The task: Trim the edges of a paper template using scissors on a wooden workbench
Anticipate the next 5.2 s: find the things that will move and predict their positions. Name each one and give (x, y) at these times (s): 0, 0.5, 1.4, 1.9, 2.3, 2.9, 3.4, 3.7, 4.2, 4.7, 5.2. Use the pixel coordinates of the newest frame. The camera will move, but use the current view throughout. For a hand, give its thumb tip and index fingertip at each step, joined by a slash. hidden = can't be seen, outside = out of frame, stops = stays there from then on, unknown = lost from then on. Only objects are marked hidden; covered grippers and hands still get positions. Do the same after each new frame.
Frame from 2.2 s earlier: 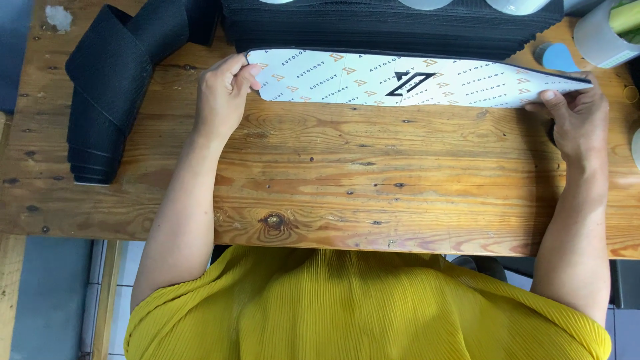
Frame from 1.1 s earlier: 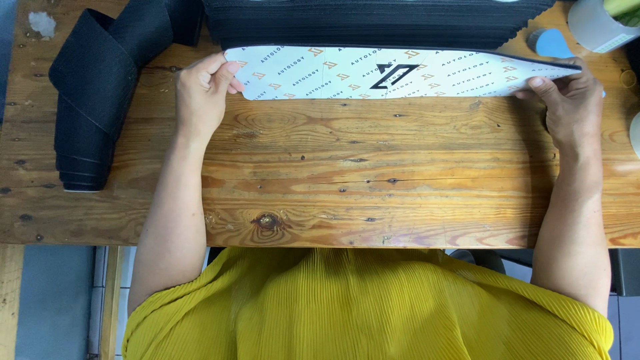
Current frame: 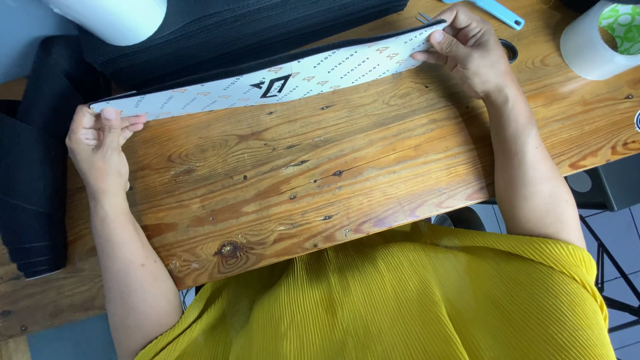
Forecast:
white printed template with black backing: (272, 83) (275, 83) (280, 76) (279, 81) (277, 80) (275, 83) (273, 83) (274, 81) (275, 85) (264, 95) (249, 99)
left hand: (109, 106)/(117, 116) (105, 106)/(113, 126) (115, 107)/(127, 121) (114, 106)/(120, 130) (114, 108)/(123, 123) (110, 111)/(117, 130) (110, 112)/(119, 125) (110, 113)/(116, 132) (111, 113)/(119, 127) (101, 122)/(110, 135) (84, 118)/(88, 147)
right hand: (434, 36)/(436, 32) (442, 22)/(436, 31) (443, 13)/(440, 22) (438, 14)/(437, 26) (440, 14)/(439, 26) (438, 19)/(436, 28) (438, 23)/(434, 31) (431, 28)/(429, 36) (429, 28)/(422, 27) (417, 40)/(419, 45) (407, 51)/(405, 58)

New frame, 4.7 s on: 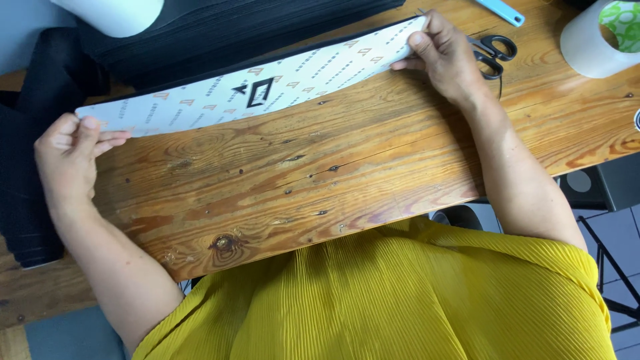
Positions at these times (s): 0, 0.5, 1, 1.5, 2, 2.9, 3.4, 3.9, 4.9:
white printed template with black backing: (257, 89) (242, 92) (240, 92) (240, 95) (237, 96) (243, 89) stops
left hand: (94, 114)/(104, 127) (78, 110)/(82, 139) (75, 109)/(85, 130) (74, 110)/(84, 128) (71, 111)/(80, 125) (77, 107)/(87, 123) stops
right hand: (412, 35)/(414, 40) (400, 46)/(399, 52) (399, 48)/(404, 56) (397, 55)/(404, 62) (394, 57)/(402, 64) (400, 42)/(398, 46) (398, 46)/(392, 44) (397, 46)/(404, 53) (397, 44)/(403, 49)

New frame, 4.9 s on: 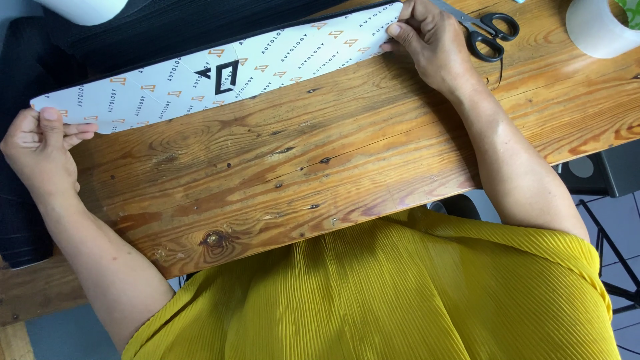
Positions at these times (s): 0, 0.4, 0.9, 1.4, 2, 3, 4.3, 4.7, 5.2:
left hand: (47, 101)/(66, 117) (52, 101)/(67, 113) (44, 103)/(52, 113) (40, 104)/(48, 110) (38, 105)/(44, 111) (44, 103)/(46, 107) (45, 102)/(49, 113) stops
right hand: (390, 24)/(397, 30) (392, 20)/(400, 29) (388, 25)/(396, 33) (385, 28)/(401, 40) (387, 30)/(398, 42) (383, 32)/(395, 36) (387, 29)/(393, 26) (392, 30)/outside (394, 32)/(388, 10)

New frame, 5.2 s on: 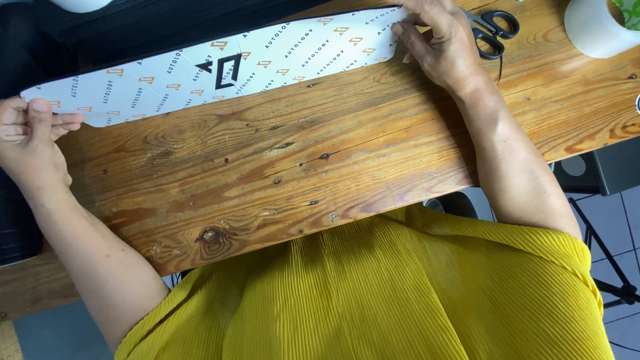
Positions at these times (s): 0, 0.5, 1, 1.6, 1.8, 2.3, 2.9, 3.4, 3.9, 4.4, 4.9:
left hand: (35, 92)/(38, 104) (36, 93)/(37, 103) (36, 93)/(37, 100) (40, 92)/(42, 99) (40, 91)/(41, 99) (46, 91)/(43, 91) (33, 92)/(18, 79) (30, 97)/(17, 93) (37, 90)/(32, 87) (53, 90)/(40, 99) (53, 89)/(41, 99)
right hand: (397, 26)/(393, 3) (393, 24)/(381, 4) (391, 22)/(398, 21) (393, 22)/(408, 21) (395, 20)/(401, 22) (400, 15)/(407, 14) (398, 14)/(407, 12) (401, 9)/(410, 16) (396, 18)/(399, 14) (399, 17)/(402, 12) (408, 6)/(407, 10)

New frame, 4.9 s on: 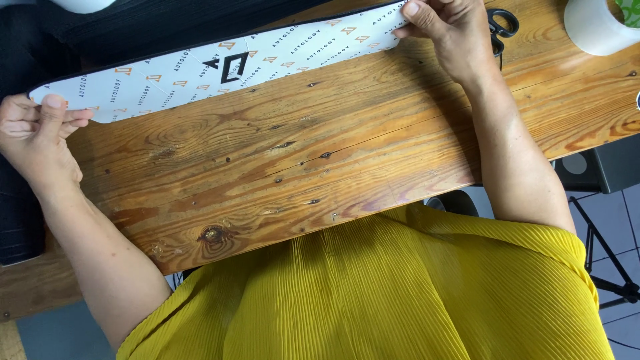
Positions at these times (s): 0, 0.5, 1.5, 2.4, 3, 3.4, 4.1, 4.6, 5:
white printed template with black backing: (231, 64) (235, 73) (234, 66) (234, 70) (236, 72) (238, 70) (237, 76) (249, 73) (273, 61)
left hand: (55, 91)/(43, 100) (61, 96)/(53, 106) (57, 93)/(50, 104) (56, 93)/(44, 103) (55, 94)/(41, 102) (58, 94)/(45, 102) (61, 95)/(55, 94) (73, 96)/(62, 100) (99, 87)/(94, 99)
right hand: (408, 6)/(407, 10) (408, 3)/(407, 9) (410, 0)/(413, 7) (410, 4)/(415, 18) (408, 5)/(419, 12) (414, 3)/(421, 13) (407, 9)/(417, 16) outside/(441, 7) outside

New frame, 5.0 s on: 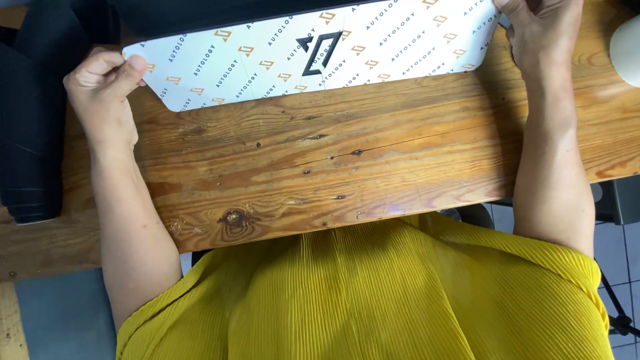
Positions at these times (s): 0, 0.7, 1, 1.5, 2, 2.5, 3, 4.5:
white printed template with black backing: (320, 52) (335, 53) (335, 55) (354, 61) (377, 62) (379, 61) (284, 80) (256, 119)
left hand: (143, 55)/(136, 66) (173, 57)/(161, 62) (172, 60)/(160, 67) (195, 68)/(186, 74) (221, 78)/(207, 90) (224, 77)/(210, 93) (127, 76)/(118, 73) (113, 116)/(106, 122)
right hand: outside/(527, 10) outside/(536, 5) outside/(520, 2) outside outside outside (449, 30)/(451, 16) (406, 68)/(404, 66)

